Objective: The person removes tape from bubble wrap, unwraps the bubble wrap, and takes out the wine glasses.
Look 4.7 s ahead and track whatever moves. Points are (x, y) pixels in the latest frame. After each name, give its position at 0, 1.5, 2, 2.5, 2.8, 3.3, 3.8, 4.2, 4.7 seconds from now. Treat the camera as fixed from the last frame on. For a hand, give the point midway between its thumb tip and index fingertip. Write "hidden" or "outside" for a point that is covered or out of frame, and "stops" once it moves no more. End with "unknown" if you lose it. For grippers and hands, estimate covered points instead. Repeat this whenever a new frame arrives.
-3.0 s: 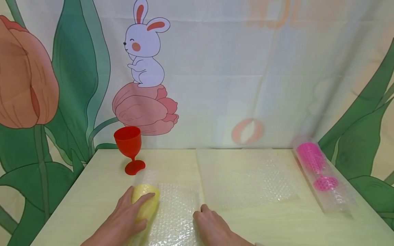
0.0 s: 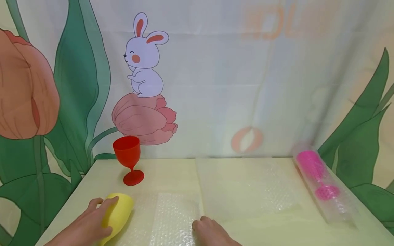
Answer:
yellow plastic wine glass: (116, 220) (102, 217) (96, 221) (90, 225) (88, 225) (88, 223) (90, 222) (92, 221) (91, 227)
clear bubble wrap sheet: (158, 221) hidden (152, 219) (147, 225) (145, 229) stops
left hand: (121, 205) (107, 203) unknown

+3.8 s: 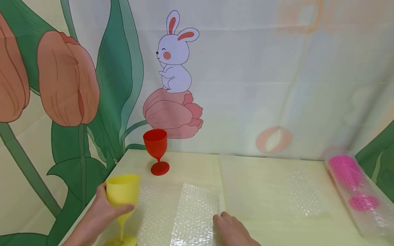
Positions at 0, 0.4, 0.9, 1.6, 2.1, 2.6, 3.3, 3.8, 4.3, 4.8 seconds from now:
yellow plastic wine glass: (123, 204) (125, 203) (124, 208) (116, 218) (115, 218) (114, 217) (116, 214) (121, 204) (126, 187) (142, 171)

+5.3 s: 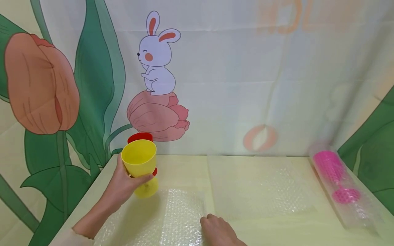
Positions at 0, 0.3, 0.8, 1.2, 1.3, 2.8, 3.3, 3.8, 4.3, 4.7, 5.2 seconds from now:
yellow plastic wine glass: (141, 165) (147, 161) (158, 156) (165, 154) (165, 153) (167, 152) stops
clear bubble wrap sheet: (156, 220) (156, 220) (157, 219) (158, 219) (158, 219) (162, 215) (163, 213) (174, 218) (192, 214) (214, 207) (236, 200)
left hand: (145, 158) (151, 154) (160, 148) (166, 146) stops
right hand: (198, 223) (198, 223) (197, 224) (197, 224) (198, 224) (200, 224) (201, 219) (206, 206) (226, 191) (247, 175) (270, 163)

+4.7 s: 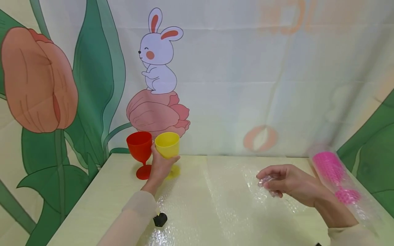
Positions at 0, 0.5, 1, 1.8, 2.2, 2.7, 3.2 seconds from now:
clear bubble wrap sheet: (215, 208) (237, 201) (260, 192) (267, 182) (265, 188) stops
right hand: (249, 176) (272, 164) (287, 155) (291, 152) (283, 156) (276, 160) (276, 161)

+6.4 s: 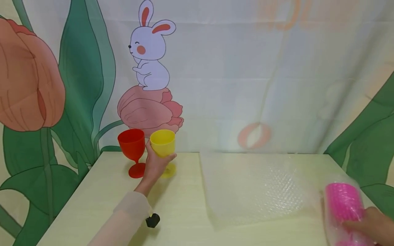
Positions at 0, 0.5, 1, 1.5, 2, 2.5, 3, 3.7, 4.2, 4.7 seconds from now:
bubble-wrapped pink wine glass: hidden hidden (330, 202) (299, 202) (268, 204) (251, 205) (225, 212) (198, 213) (188, 215) (181, 221)
left hand: (164, 143) (164, 144) (163, 149) (156, 160) (157, 173) (166, 183) (173, 188) (175, 195) (174, 196) (176, 203)

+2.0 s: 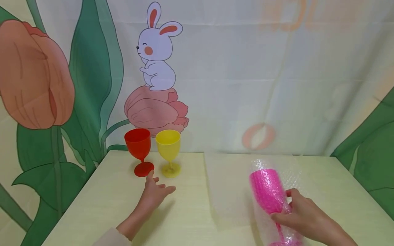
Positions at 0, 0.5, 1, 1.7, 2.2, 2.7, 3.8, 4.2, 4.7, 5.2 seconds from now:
bubble-wrapped pink wine glass: (273, 206) (256, 206) (230, 212) (203, 212) (193, 214) (186, 219) (184, 222) (184, 223) stops
left hand: (163, 172) (171, 182) (178, 187) (180, 194) (178, 195) (181, 202) (174, 203) (177, 206) (176, 210) (177, 211)
right hand: (263, 198) (247, 199) (225, 202) (202, 203) (192, 207) (184, 216) unknown

